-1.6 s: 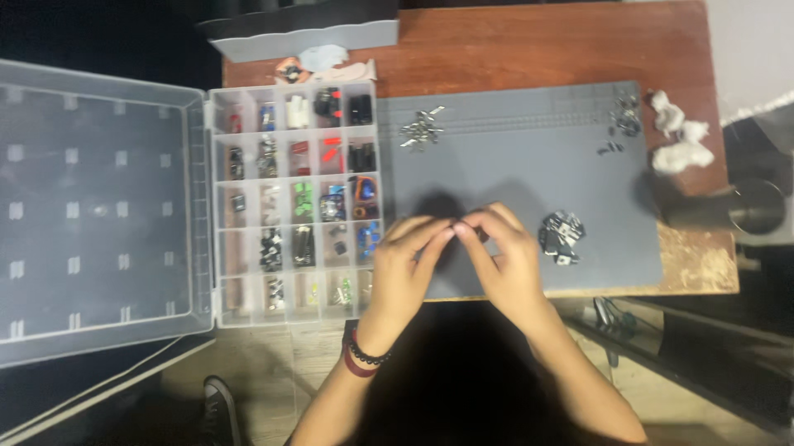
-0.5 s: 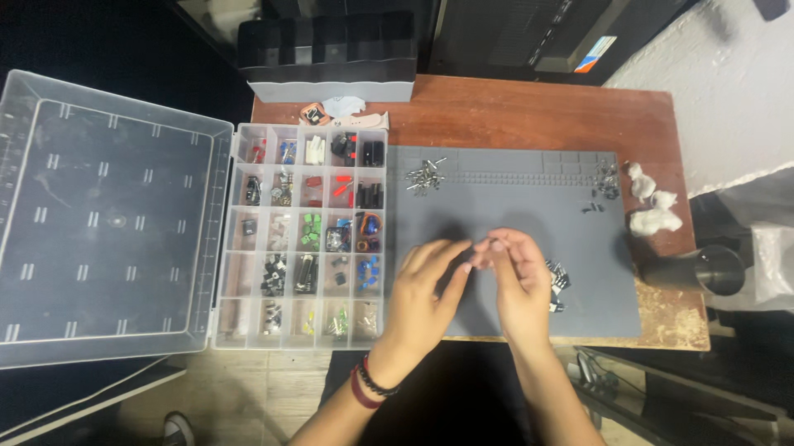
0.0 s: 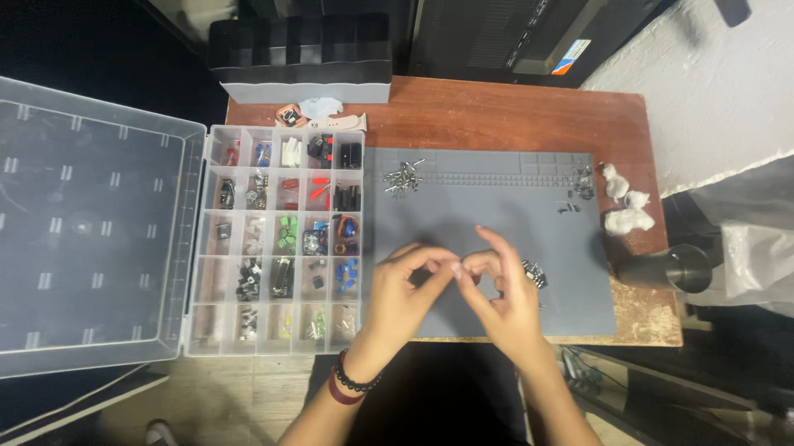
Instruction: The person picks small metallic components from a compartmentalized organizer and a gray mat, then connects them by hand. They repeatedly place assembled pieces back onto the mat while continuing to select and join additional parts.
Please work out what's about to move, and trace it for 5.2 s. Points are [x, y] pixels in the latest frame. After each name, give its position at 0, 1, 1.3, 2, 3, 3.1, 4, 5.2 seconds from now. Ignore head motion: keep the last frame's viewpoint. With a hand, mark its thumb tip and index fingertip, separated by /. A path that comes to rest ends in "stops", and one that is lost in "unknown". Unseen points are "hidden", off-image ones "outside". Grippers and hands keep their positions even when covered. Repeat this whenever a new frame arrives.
small black capacitor: [459, 261] [440, 256] [436, 257] [442, 257] [445, 262] [441, 258] [216, 211] hidden
left hand: [458, 265]/[459, 260] [432, 250]/[436, 249] [430, 250]/[434, 253] [435, 253]/[438, 258] [440, 259]/[443, 263] [432, 255]/[435, 257] [221, 202]/[224, 195] [399, 281]/[392, 269]
right hand: [459, 272]/[478, 228] [441, 260]/[440, 253] [439, 260]/[439, 253] [451, 253]/[441, 261] [459, 255]/[447, 283] [447, 264]/[447, 256] [479, 254]/[480, 265] [569, 219]/[568, 209]

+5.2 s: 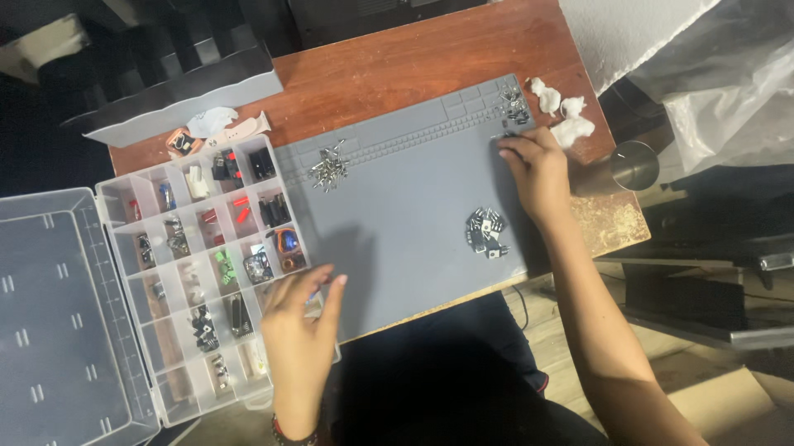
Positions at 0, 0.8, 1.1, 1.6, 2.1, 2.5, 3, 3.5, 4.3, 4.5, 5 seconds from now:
small black capacitor: hidden [396, 248] [382, 250] [382, 259] [381, 258] [388, 253] [385, 259] [390, 246] [369, 234] [378, 235] [400, 218]
left hand: [341, 281]/[332, 271] [381, 259]/[386, 251] [368, 266]/[369, 260] [365, 277]/[362, 274] [363, 271]/[364, 270] [374, 267]/[371, 269] [375, 270]/[372, 272] [370, 258]/[367, 255] [358, 236]/[374, 238] [371, 237]/[382, 233] [374, 252]/[366, 223]
right hand: [504, 152]/[500, 142] [396, 255]/[409, 250] [380, 256]/[389, 254] [377, 265]/[373, 256] [374, 265]/[369, 266] [384, 261]/[376, 252] [383, 268]/[375, 264] [389, 248]/[379, 257] [361, 258]/[357, 240] [367, 254]/[366, 243] [396, 218]/[396, 222]

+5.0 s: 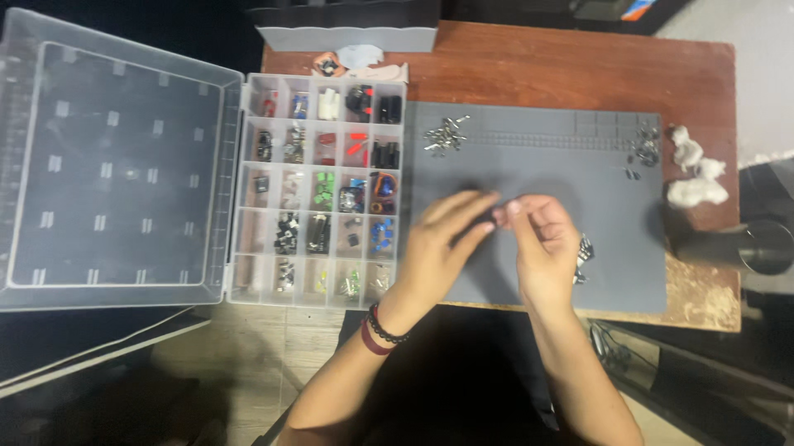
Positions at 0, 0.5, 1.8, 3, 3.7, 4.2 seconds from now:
small black capacitor: [502, 208] [450, 214] hidden hidden hidden hidden
small black capacitor: [628, 173] [628, 173] hidden [610, 179] [469, 214] [474, 223]
left hand: [489, 224]/[496, 194] [438, 211]/[434, 204] [440, 230]/[437, 217] [475, 236]/[479, 226] [459, 210]/[463, 210] [460, 221]/[466, 220]
right hand: [514, 204]/[511, 208] [459, 207]/[444, 222] [633, 179]/[654, 164] [606, 181]/[637, 171] [476, 219]/[475, 212] [483, 221]/[477, 215]

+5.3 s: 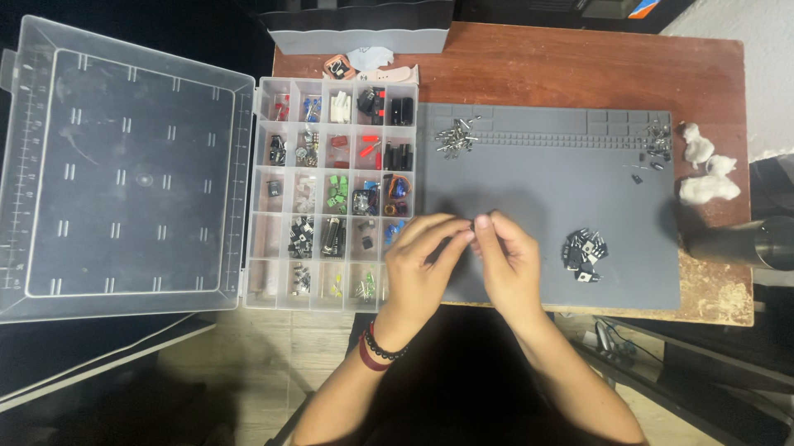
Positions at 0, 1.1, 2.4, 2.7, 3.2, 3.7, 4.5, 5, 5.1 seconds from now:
small black capacitor: [636, 178] [636, 178] [574, 210] [529, 219] [497, 219] [500, 221] [502, 216] stops
left hand: [468, 233]/[468, 221] [277, 136]/[284, 129] [531, 221]/[538, 207] [513, 221]/[520, 214] [480, 225]/[488, 216] [489, 223]/[486, 219] [489, 218]/[486, 217] [491, 210]/[489, 212] [492, 212]/[490, 213]
right hand: [483, 216]/[469, 244] [586, 211]/[576, 225] [559, 214]/[576, 202] [519, 223]/[534, 210] [498, 218]/[499, 212] [498, 222]/[491, 215] [501, 220]/[493, 215] [498, 218]/[496, 210] [501, 219]/[501, 209]

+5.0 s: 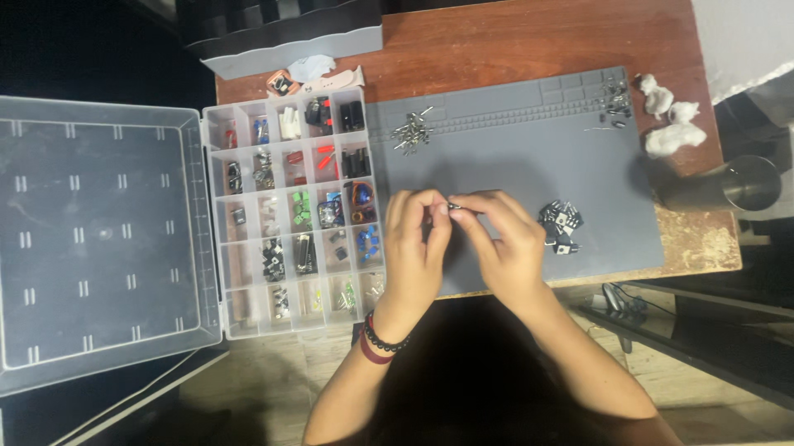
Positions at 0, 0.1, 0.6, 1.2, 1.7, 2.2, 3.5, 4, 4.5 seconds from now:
small black capacitor: [453, 206] [455, 206] [459, 206] [453, 205] [460, 212] [464, 211] [475, 209] [397, 219] [226, 168]
left hand: [443, 203]/[443, 206] [445, 206]/[444, 206] [454, 212]/[456, 199] [447, 202]/[449, 200] [454, 208]/[457, 198] [461, 216]/[458, 203] [468, 227]/[469, 205] [403, 222]/[392, 229] [230, 174]/[225, 172]
right hand: [454, 210]/[450, 202] [457, 210]/[454, 200] [465, 203]/[453, 207] [460, 209]/[455, 203] [463, 213]/[464, 209] [476, 209]/[469, 205] [487, 204]/[461, 227] [451, 214]/[449, 255] [528, 186]/[518, 223]

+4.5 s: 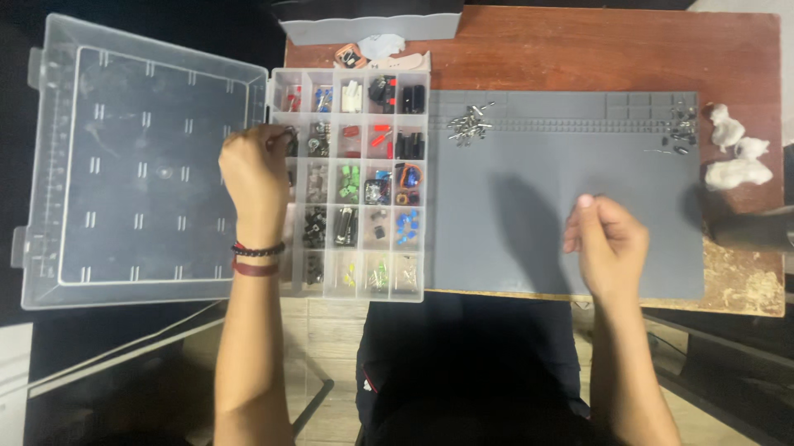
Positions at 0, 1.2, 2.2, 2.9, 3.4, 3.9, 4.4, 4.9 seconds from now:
tiny component with thin wire leads: [660, 151] hidden [507, 220] [505, 210] [499, 218] [501, 222] [496, 214] [507, 217]
left hand: [288, 137]/[283, 135] [441, 214]/[437, 200] [513, 209]/[518, 208] [505, 213]/[501, 201] [501, 209]/[507, 211] [498, 217]/[507, 209] [496, 216]/[501, 210] [501, 215]/[512, 212]
right hand: [584, 196]/[566, 231] [678, 161]/[671, 157] [511, 224]/[499, 227] [505, 227]/[506, 215] [503, 223]/[500, 226] [503, 234]/[496, 224] [505, 226]/[496, 224] [514, 222]/[508, 226]

